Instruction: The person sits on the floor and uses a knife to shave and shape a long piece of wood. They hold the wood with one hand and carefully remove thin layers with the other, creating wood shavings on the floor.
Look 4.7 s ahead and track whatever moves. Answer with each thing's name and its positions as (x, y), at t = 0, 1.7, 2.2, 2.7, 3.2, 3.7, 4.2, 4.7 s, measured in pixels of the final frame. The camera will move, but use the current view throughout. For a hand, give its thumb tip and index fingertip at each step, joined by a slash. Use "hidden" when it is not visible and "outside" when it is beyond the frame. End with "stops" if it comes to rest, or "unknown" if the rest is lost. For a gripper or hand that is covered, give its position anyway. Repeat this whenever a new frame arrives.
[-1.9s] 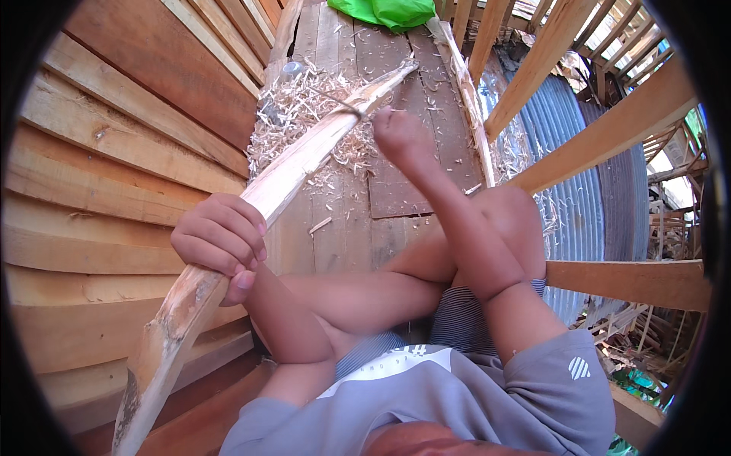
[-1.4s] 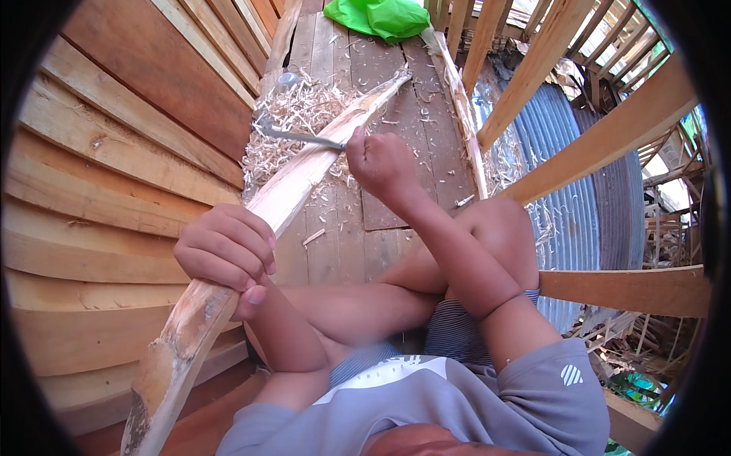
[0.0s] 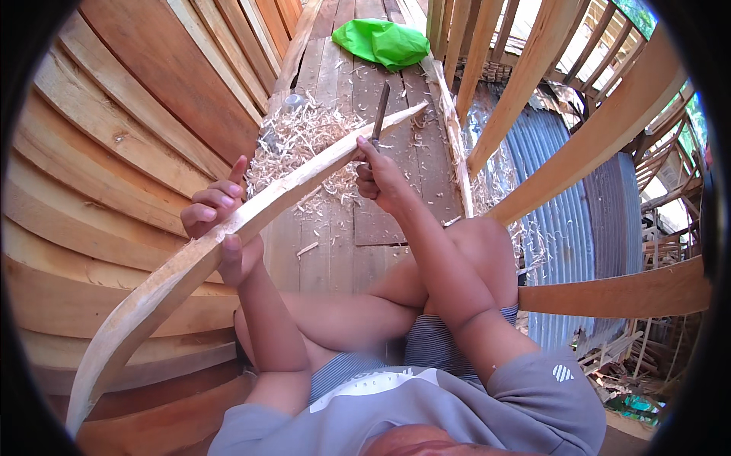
long curved piece of wood: (251, 217) (285, 200) stops
knife with dark handle: (377, 128) (380, 124) (381, 128) (384, 129) (381, 127) (382, 126) (356, 130) (330, 142)
left hand: (235, 243)/(210, 212) (251, 256)/(243, 244) stops
right hand: (362, 139)/(356, 160) (384, 130)/(397, 161) (384, 129)/(399, 160) (390, 132)/(394, 161) (383, 129)/(398, 162) (385, 133)/(392, 164) (365, 139)/(377, 175) (341, 152)/(353, 187)

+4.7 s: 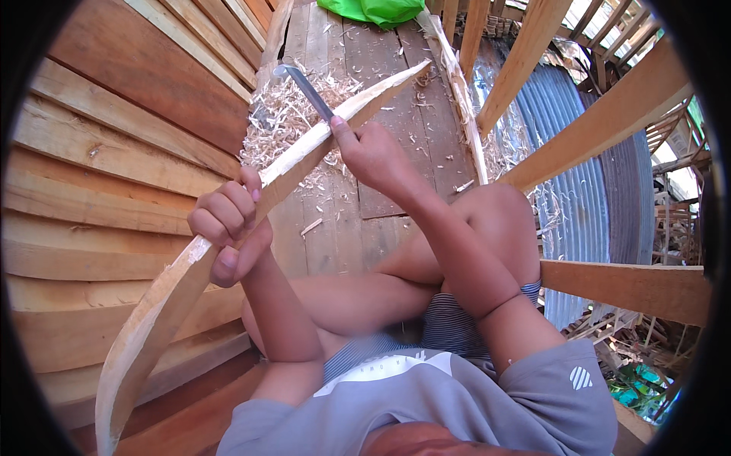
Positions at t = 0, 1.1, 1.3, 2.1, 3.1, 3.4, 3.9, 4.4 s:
knife with dark handle: (323, 111) (382, 93) (372, 94) (370, 91) (374, 96) (329, 123) (328, 119) (342, 113)
left hand: (235, 259)/(225, 244) (244, 267)/(231, 255) (243, 263)/(232, 251) (239, 263)/(228, 251) (241, 262)/(234, 249) (234, 260)/(225, 248) (239, 273)/(232, 251) (237, 274)/(231, 256)
right hand: (337, 121)/(354, 157) (390, 100)/(405, 131) (382, 102)/(397, 135) (376, 95)/(389, 131) (397, 99)/(397, 128) (362, 116)/(367, 143) (360, 121)/(365, 145) (369, 115)/(372, 135)

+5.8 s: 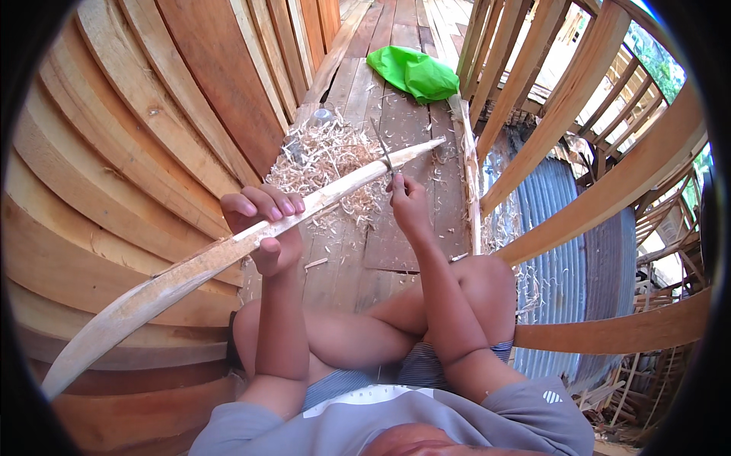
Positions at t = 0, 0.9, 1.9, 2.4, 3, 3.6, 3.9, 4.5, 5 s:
long curved piece of wood: (272, 226) (310, 215) (300, 212) (311, 216) (294, 219) (300, 213) stops
knife with dark handle: (388, 162) (347, 182) (345, 184) (399, 156) (389, 166) (387, 161) (383, 159) (373, 162) (369, 160)
left hand: (268, 250)/(262, 218) (288, 251)/(262, 234) (277, 247)/(253, 232) (293, 268)/(266, 244) (262, 281)/(236, 252) (275, 262)/(250, 238) (273, 256)/(249, 233) stops
right hand: (396, 175)/(388, 191) (380, 182)/(380, 209) (381, 178)/(380, 203) (405, 164)/(406, 187) (394, 174)/(399, 201) (392, 168)/(396, 201) (386, 168)/(387, 201) (385, 168)/(386, 200) (374, 168)/(382, 202)

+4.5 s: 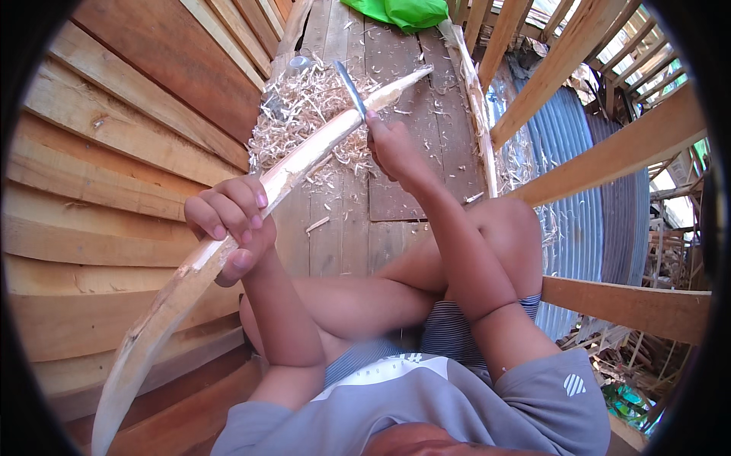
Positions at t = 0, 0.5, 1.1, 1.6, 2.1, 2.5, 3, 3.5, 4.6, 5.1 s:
knife with dark handle: (360, 105) (354, 104) (355, 105) (348, 107) (479, 115) (365, 106) (350, 109) (351, 109) (371, 101) (353, 104)
left hand: (244, 253)/(213, 231) (243, 253)/(212, 231) (248, 250)/(215, 231) (250, 248)/(221, 230) (248, 244)/(219, 226) (249, 244)/(218, 223) (252, 242)/(223, 224) (249, 245)/(221, 225) (258, 241)/(227, 221) (258, 244)/(227, 223)
right hand: (375, 111)/(381, 147) (362, 113)/(377, 151) (360, 109)/(387, 149) (358, 114)/(386, 155) (489, 111)/(453, 124) (377, 105)/(382, 140) (359, 117)/(372, 155) (365, 115)/(375, 152) (374, 113)/(382, 148) (358, 115)/(374, 155)

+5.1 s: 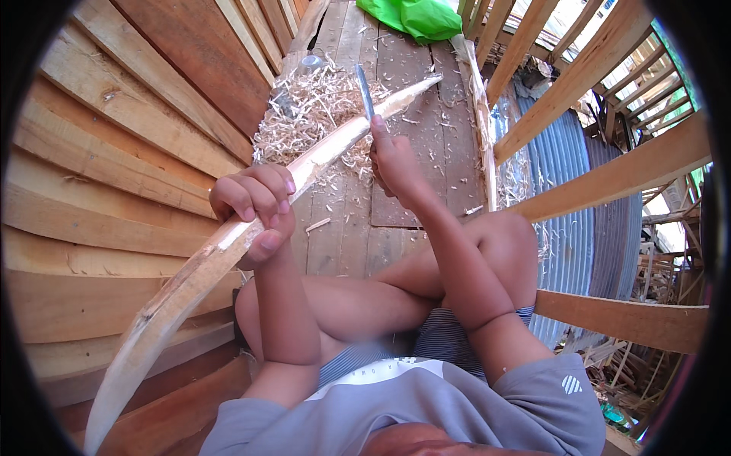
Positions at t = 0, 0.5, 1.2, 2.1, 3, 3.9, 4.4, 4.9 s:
long curved piece of wood: (296, 178) (300, 177) (298, 180) (301, 176) (299, 178) (308, 175) (301, 175) (311, 174)
knife with dark handle: (370, 109) (399, 121) (370, 117) (388, 110) (364, 119) stops
left hand: (277, 236)/(244, 214) (279, 231)/(248, 208) (274, 231)/(245, 209) (278, 231)/(248, 209) (273, 232)/(244, 212) (295, 230)/(259, 213) (277, 224)/(250, 206) (300, 231)/(263, 212)
right hand: (374, 121)/(386, 161) (411, 109)/(409, 148) (381, 125)/(385, 156) (390, 121)/(389, 150) (373, 129)/(379, 162) (372, 121)/(395, 165) (369, 125)/(383, 165) (376, 121)/(391, 160)

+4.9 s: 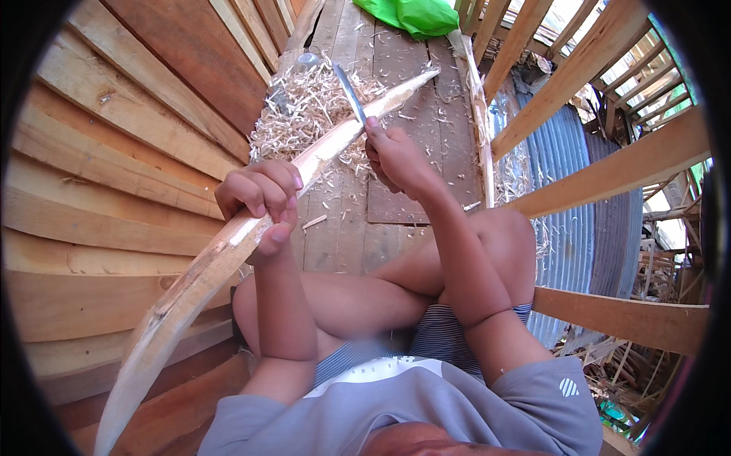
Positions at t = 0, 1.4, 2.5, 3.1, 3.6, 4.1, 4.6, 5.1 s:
knife with dark handle: (359, 111) (407, 106) (351, 115) (379, 110) (358, 114) (350, 123) (353, 112) (463, 93)
left hand: (291, 227)/(256, 208) (282, 225)/(252, 206) (269, 224)/(244, 207) (273, 220)/(246, 205) (282, 215)/(255, 203) (276, 213)/(252, 199) (292, 220)/(264, 205) (281, 211)/(257, 198)
right hand: (370, 118)/(386, 157) (418, 113)/(406, 142) (367, 122)/(372, 154) (374, 119)/(378, 151) (367, 123)/(371, 155) (363, 127)/(371, 160) (358, 120)/(379, 160) (457, 102)/(434, 123)

